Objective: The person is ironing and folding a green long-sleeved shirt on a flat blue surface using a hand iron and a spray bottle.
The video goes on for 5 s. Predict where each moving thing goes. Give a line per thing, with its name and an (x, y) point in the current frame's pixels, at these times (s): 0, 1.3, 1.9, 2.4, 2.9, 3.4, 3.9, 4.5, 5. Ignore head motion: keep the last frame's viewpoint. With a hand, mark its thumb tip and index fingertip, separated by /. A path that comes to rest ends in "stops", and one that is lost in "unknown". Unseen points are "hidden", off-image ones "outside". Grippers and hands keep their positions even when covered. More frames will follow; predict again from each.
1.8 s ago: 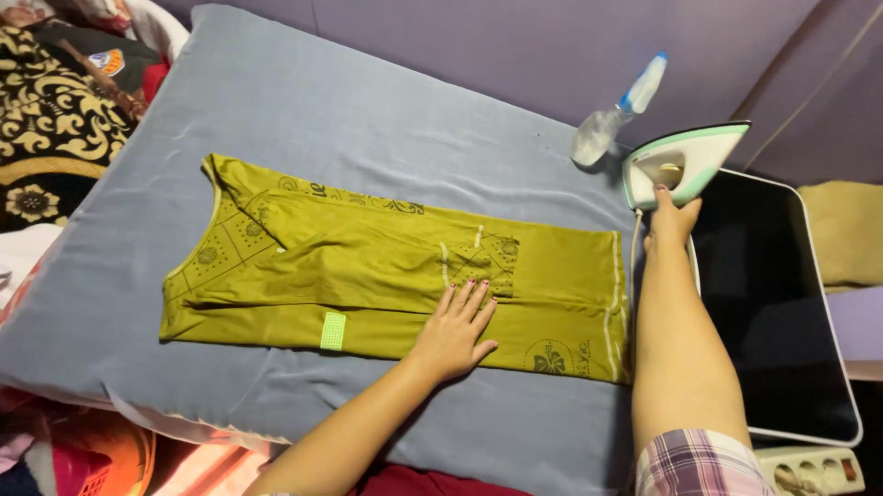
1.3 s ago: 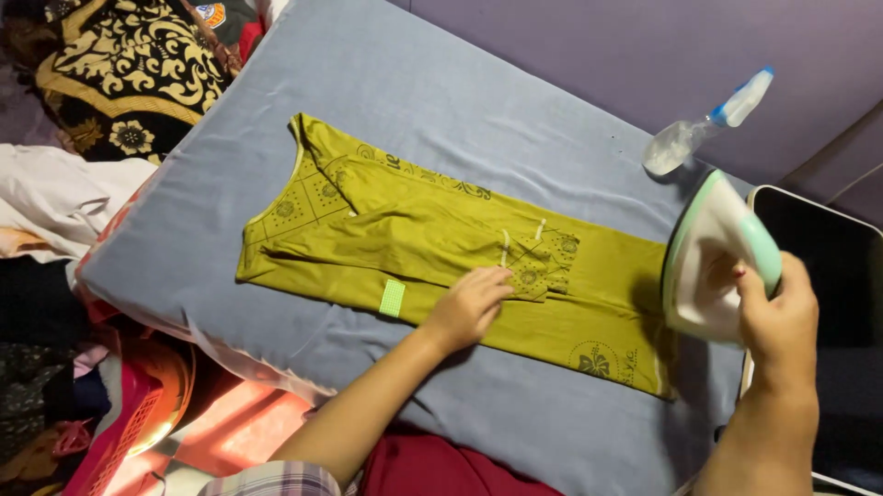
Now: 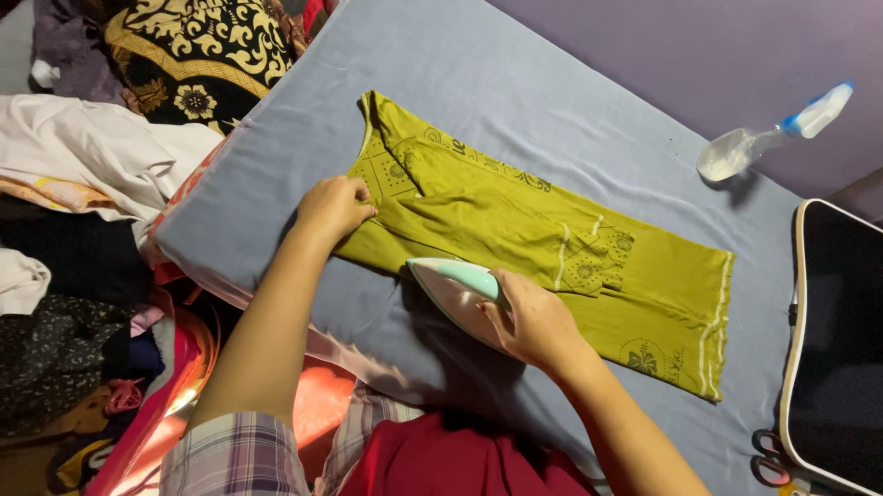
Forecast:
white and mint clothes iron: (476, 303) (395, 253) (446, 276) (500, 292) (519, 291) (538, 235) (506, 219) (462, 240) (524, 309)
left hand: (375, 207)/(363, 197) (318, 233)/(306, 226) (344, 207)/(342, 199) (454, 184)/(438, 173) (471, 188)/(461, 173) (384, 208)/(368, 196) (378, 202)/(373, 194) (364, 209)/(364, 193) (380, 199)/(380, 180)
right hand: (484, 310)/(494, 276) (381, 248)/(399, 235) (438, 271)/(456, 259) (507, 287)/(523, 275) (531, 287)/(545, 270) (543, 214)/(558, 208) (517, 197)/(531, 193) (478, 224)/(492, 215) (527, 290)/(543, 279)

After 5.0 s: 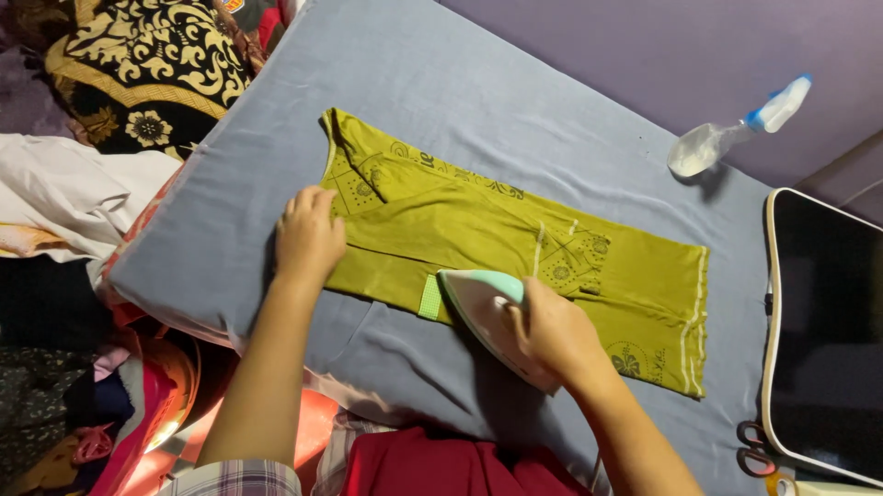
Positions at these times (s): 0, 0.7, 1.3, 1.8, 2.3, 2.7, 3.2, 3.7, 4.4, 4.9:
white and mint clothes iron: (501, 324) (631, 333) (570, 334) (616, 383) (592, 355) (696, 393) (680, 387) (744, 396) (756, 316) (829, 193)
left hand: (348, 220)/(346, 200) (474, 264)/(465, 228) (379, 276)/(335, 244) (487, 324)/(473, 303) (491, 341)/(480, 328) (579, 377)/(580, 344) (607, 415)/(611, 381) (610, 312)/(610, 275) (607, 289)/(600, 242) (600, 284)/(590, 237)
right hand: (502, 305)/(518, 292) (648, 316)/(670, 315) (565, 326)/(590, 324) (617, 371)/(643, 368) (582, 351)/(610, 351) (698, 379)/(727, 391) (695, 373)/(721, 382) (755, 378)/(777, 392) (779, 291)/(801, 306) (811, 215)/(836, 213)

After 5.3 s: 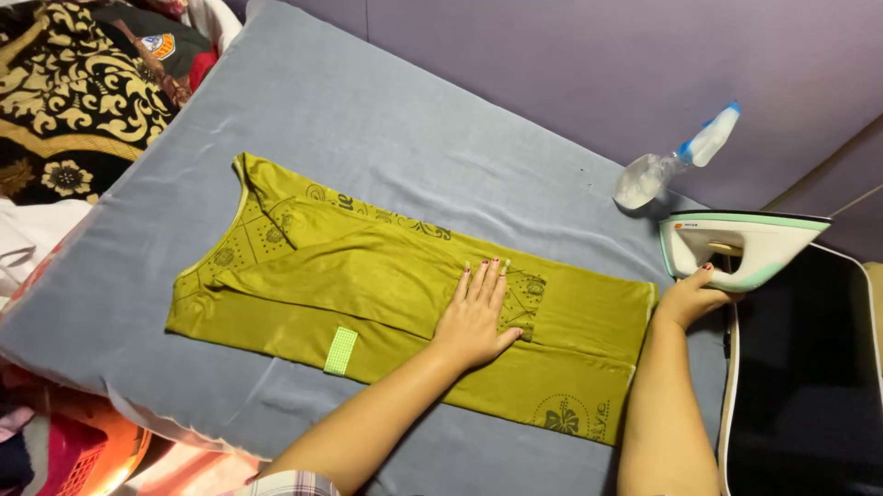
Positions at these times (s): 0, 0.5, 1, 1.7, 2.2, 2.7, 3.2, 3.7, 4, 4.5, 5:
green long-sleeved shirt: (410, 307) (407, 308) (399, 317) (324, 277) (309, 289) (319, 287) (317, 279) (314, 270) (316, 273) (325, 275) (318, 277)
left hand: (520, 332)/(497, 270) (521, 333)/(502, 273) (522, 330)/(501, 275) (366, 228)/(401, 217) (262, 231)/(302, 218) (218, 260)/(258, 242) (181, 276)/(215, 256) (186, 269)/(217, 249) (159, 271)/(194, 245) (199, 305)/(176, 299) (183, 318)/(161, 309)
right hand: (710, 273)/(743, 280) (610, 345)/(661, 341) (636, 336)/(617, 320) (235, 248)/(258, 212) (433, 252)/(447, 242) (447, 259)/(458, 259) (434, 260)/(441, 252) (370, 374)/(373, 371) (390, 394)/(390, 388) stops

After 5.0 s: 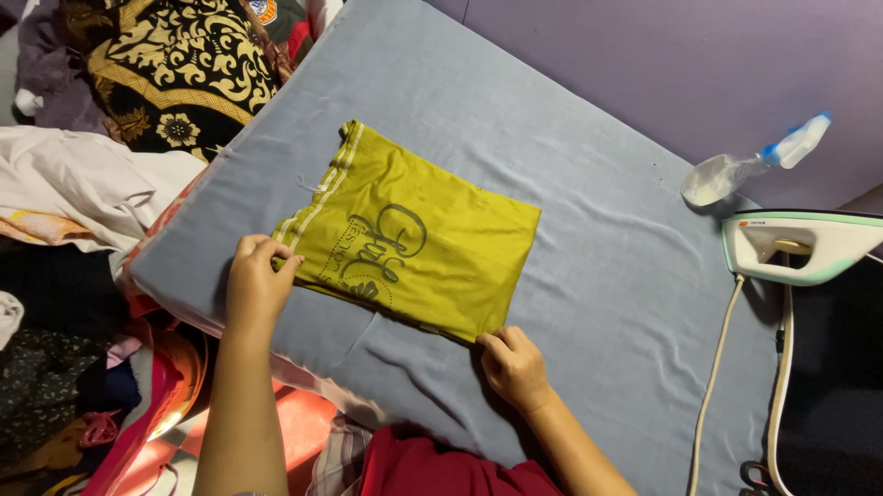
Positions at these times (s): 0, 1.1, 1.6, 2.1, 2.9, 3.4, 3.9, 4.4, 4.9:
green long-sleeved shirt: (411, 237) (468, 268) (565, 367) (568, 364) (578, 357) (579, 353) (563, 359) (569, 362) (608, 290)
left hand: (303, 256)/(285, 246) (379, 227)/(364, 217) (489, 287)/(471, 272) (455, 337)/(427, 329) (493, 316)/(501, 320) (460, 255)/(505, 276) (482, 341)/(449, 308) (493, 314)/(486, 303) (569, 185)/(565, 188)
right hand: (486, 348)/(481, 339) (563, 284)/(567, 281) (676, 454)/(681, 454) (500, 324)/(503, 307) (558, 317)/(549, 306) (498, 340)/(502, 315) (648, 368)/(665, 367) (650, 390)/(645, 386) (656, 378)/(645, 365)

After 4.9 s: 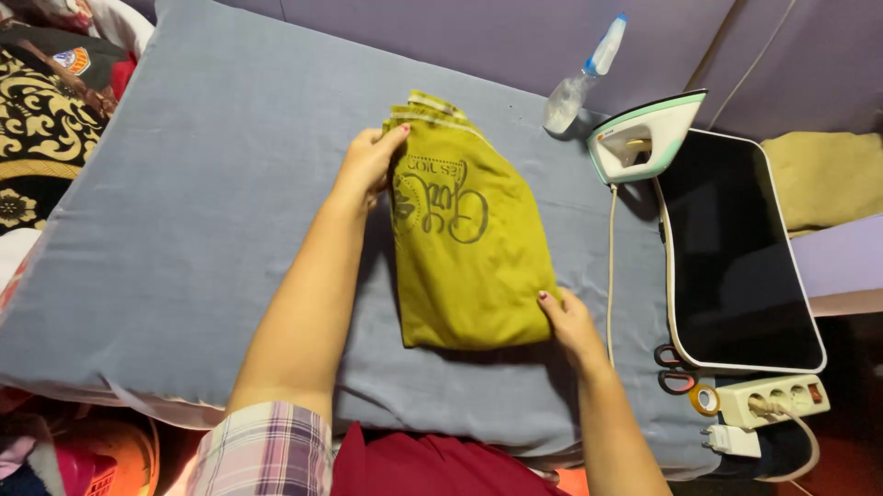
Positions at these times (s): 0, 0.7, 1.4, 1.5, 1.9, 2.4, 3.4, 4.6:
green long-sleeved shirt: (466, 231) (466, 238) (443, 287) (446, 287) (442, 281) stops
white and mint clothes iron: (642, 139) (642, 139) (642, 139) (642, 139) (642, 139) (643, 138) (477, 187) (534, 214)
left hand: (401, 148)/(403, 152) (413, 296)/(405, 291) (392, 220)/(372, 212) (399, 212)/(379, 206) (394, 200)/(374, 202) (380, 180)/(362, 177) (403, 313)/(364, 288) (412, 246)/(379, 211)
right hand: (544, 296)/(537, 288) (535, 296)/(527, 292) (518, 201)/(516, 204) (524, 189)/(523, 188) (504, 209)/(504, 201) (632, 163)/(664, 160) (475, 163)/(482, 149) (540, 186)/(555, 181)

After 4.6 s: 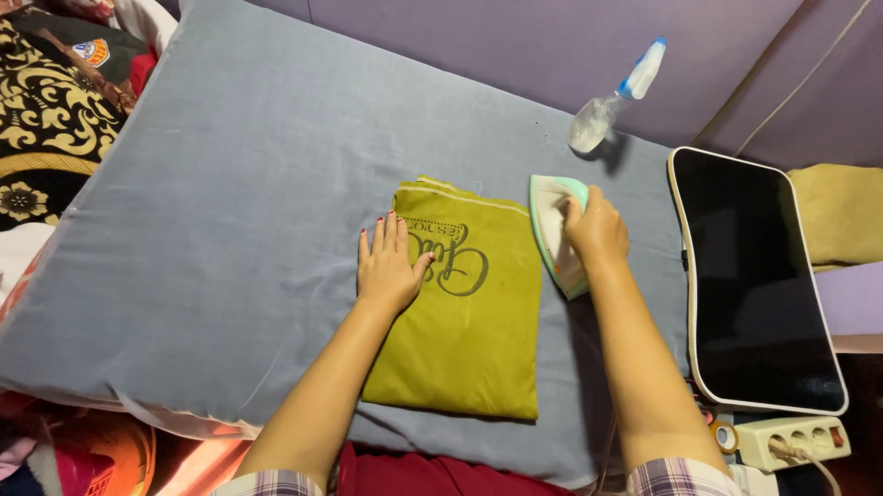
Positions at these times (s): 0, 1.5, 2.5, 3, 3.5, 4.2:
green long-sleeved shirt: (457, 300) (457, 300) (457, 300) (457, 300) (474, 268) (503, 340)
white and mint clothes iron: (561, 231) (540, 379) (689, 190) (694, 209) stops
left hand: (432, 257)/(401, 218) (449, 326)/(441, 288) (476, 392)/(490, 354) (434, 381)/(449, 348) (451, 383)/(452, 371) (452, 265)/(485, 271)
right hand: (569, 202)/(584, 199) (542, 357)/(553, 337) (684, 207)/(704, 203) (619, 293)/(658, 279) (481, 343)/(467, 311) (623, 294)/(602, 246)

